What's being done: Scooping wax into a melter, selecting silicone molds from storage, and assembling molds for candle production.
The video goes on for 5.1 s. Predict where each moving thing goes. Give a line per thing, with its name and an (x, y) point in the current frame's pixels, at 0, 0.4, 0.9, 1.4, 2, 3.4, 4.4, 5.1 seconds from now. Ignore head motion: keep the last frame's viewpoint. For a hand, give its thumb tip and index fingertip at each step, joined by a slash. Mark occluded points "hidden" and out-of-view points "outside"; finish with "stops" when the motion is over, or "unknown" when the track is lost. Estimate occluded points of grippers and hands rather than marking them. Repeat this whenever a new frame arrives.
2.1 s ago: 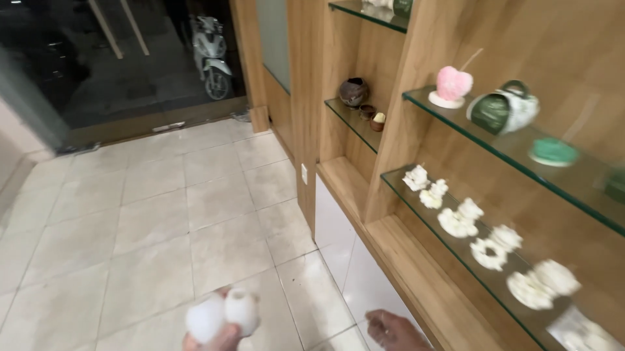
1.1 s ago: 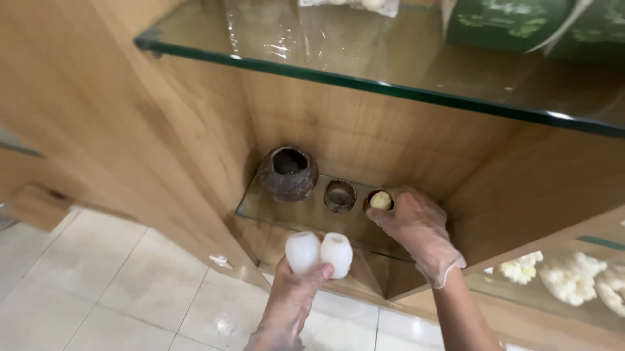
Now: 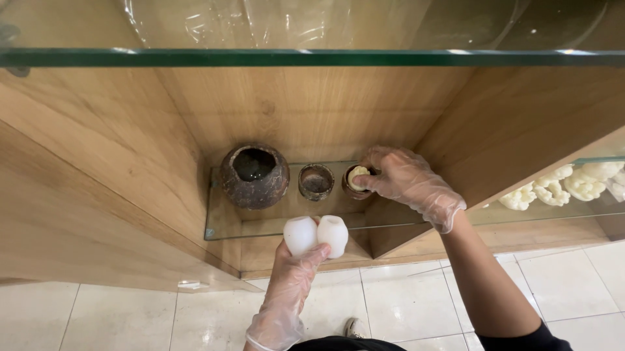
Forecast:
larger white silicone mold: (300, 235) (299, 232) (308, 234) (304, 234) (298, 227) (252, 237) (237, 219) (244, 224)
smaller white silicone mold: (332, 236) (331, 234) (340, 236) (336, 236) (329, 227) (289, 233) (274, 222) (277, 228)
pale yellow tulip candle: (358, 177) (363, 177) (366, 180) (360, 180) (369, 183) (294, 200) (309, 203) (314, 209)
left hand: (329, 251)/(317, 225) (327, 248)/(318, 222) (335, 252)/(326, 223) (332, 250)/(322, 222) (323, 238)/(317, 211) (227, 231)/(272, 209) (209, 205)/(263, 194) (215, 215)/(270, 192)
right hand: (356, 181)/(364, 168) (366, 188)/(369, 176) (368, 190)/(378, 171) (366, 188)/(363, 172) (375, 196)/(371, 170) (303, 196)/(285, 170) (318, 199)/(301, 183) (323, 206)/(303, 188)

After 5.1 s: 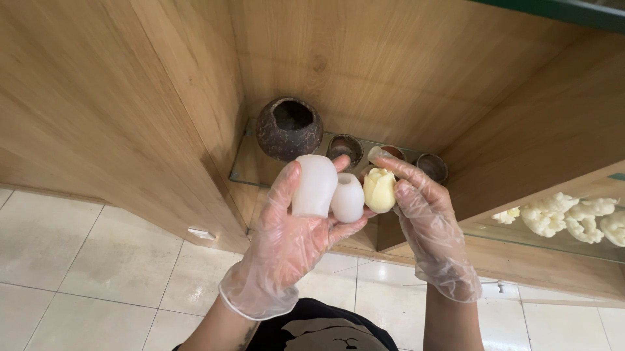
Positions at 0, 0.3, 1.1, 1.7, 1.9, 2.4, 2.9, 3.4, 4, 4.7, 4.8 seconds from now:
larger white silicone mold: (313, 185) (315, 188) (302, 183) (299, 181) (294, 181) (293, 183) (296, 184) (301, 190) (301, 189) (315, 186) (314, 187)
pale yellow tulip candle: (380, 190) (382, 192) (384, 187) (413, 159) (393, 183) (372, 190) (374, 190) (385, 183) (366, 170) (365, 182) (364, 184)
left hand: (292, 168)/(343, 161) (291, 170)/(344, 160) (275, 158)/(340, 161) (273, 157)/(341, 159) (269, 157)/(339, 161) (266, 159)/(334, 165) (267, 160)/(335, 166) (288, 180)/(332, 156) (294, 194)/(310, 135) (311, 194)/(322, 138) (307, 193)/(320, 139)
right hand: (399, 187)/(377, 165) (402, 193)/(383, 167) (384, 215)/(387, 162) (440, 143)/(396, 143) (399, 162)/(372, 165) (411, 171)/(351, 163) (384, 216)/(361, 165) (382, 216)/(390, 157) (377, 198)/(380, 145) (369, 217)/(380, 169) (371, 218)/(379, 167)

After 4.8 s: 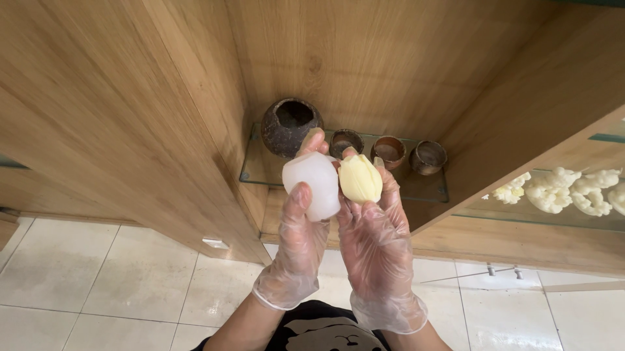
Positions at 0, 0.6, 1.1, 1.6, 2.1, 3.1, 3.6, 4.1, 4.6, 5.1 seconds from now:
larger white silicone mold: (312, 185) (317, 198) (326, 225) (323, 222) (316, 231) (309, 231) (317, 228) (328, 228) (339, 232) (353, 242)
smaller white silicone mold: hidden (349, 203) (389, 218) (374, 216) (363, 226) (352, 224) (360, 223) (374, 216) (381, 221) (395, 229)
pale yellow tulip candle: (359, 179) (427, 225) (428, 235) (454, 209) (454, 178) (426, 187) (435, 185) (433, 190) (439, 219) (417, 191)
left hand: (304, 189)/(318, 140) (297, 193)/(346, 164) (316, 220)/(352, 204) (306, 208)/(353, 209) (300, 218)/(343, 220) (293, 219)/(331, 220) (302, 215)/(341, 217) (314, 214)/(360, 211) (325, 220)/(366, 217) (345, 234)/(378, 227)
right hand: (366, 211)/(374, 163) (419, 218)/(403, 200) (383, 232)/(390, 199) (410, 221)/(414, 176) (439, 186)/(438, 149) (420, 207)/(408, 183) (435, 200)/(429, 181) (435, 209)/(437, 184) (429, 233)/(430, 208) (397, 249)/(406, 224)

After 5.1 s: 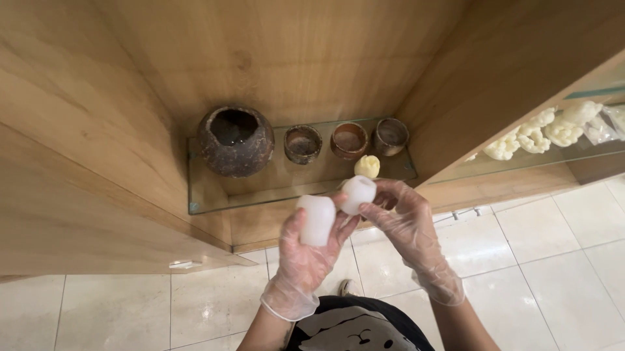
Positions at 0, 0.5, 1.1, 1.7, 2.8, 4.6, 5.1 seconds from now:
larger white silicone mold: (316, 219) (329, 215) (314, 221) (277, 222) (279, 232) hidden hidden
smaller white silicone mold: (357, 195) (385, 182) (392, 155) (308, 232) (308, 244) hidden hidden
pale yellow tulip candle: (367, 167) (367, 167) (367, 167) (367, 167) (379, 137) hidden hidden
left hand: (305, 213)/(339, 197) (323, 207)/(352, 188) (309, 215)/(334, 201) (258, 212)/(301, 201) (262, 225)/(303, 214) unknown
right hand: (364, 214)/(369, 187) (370, 190)/(394, 163) (387, 170)/(409, 148) (345, 171)/(371, 138) (397, 142)/(391, 120) unknown

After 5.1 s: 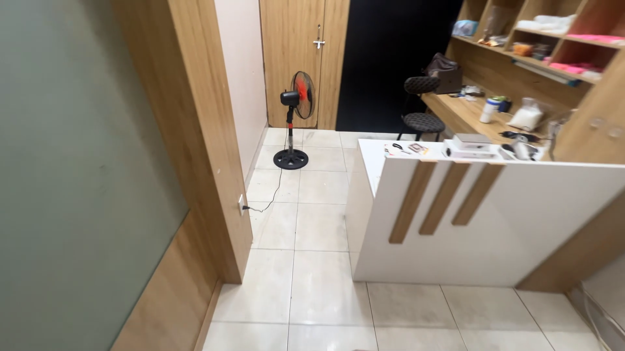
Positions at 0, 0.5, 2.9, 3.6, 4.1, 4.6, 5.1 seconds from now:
larger white silicone mold: hidden hidden (353, 59) (379, 65) (409, 85) (433, 130) (449, 109)
smaller white silicone mold: hidden hidden (357, 72) (378, 76) (409, 89) (438, 97) (466, 106)

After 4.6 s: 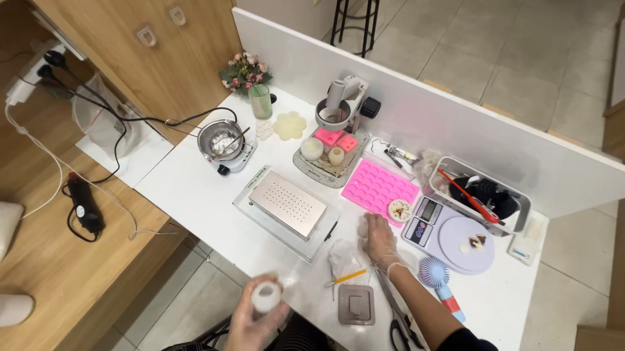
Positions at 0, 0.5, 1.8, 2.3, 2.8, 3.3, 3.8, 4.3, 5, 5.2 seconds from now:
larger white silicone mold: (364, 230) (352, 208) hidden hidden hidden hidden hidden hidden hidden hidden
smaller white silicone mold: (266, 296) (284, 195) (293, 192) (294, 191) (287, 198) (285, 194) (278, 203) (285, 203) stops
silicone mold filled with yellow wax: (336, 155) (336, 155) (329, 196) (321, 192) (325, 194) (332, 208) (317, 210) (310, 213) stops
left hand: (286, 311)/(275, 278) (297, 209)/(292, 192) (304, 208)/(300, 187) (301, 204)/(298, 184) (297, 215)/(287, 188) (290, 234)/(273, 209) (285, 219)/(279, 189) (290, 216)/(293, 193) stops
right hand: (369, 243)/(365, 215) (335, 175)/(353, 158) (315, 203)/(320, 179) (308, 200)/(307, 173) (312, 206)/(314, 173) (321, 224)/(329, 188) (303, 222)/(313, 195) (295, 217)/(303, 196) stops

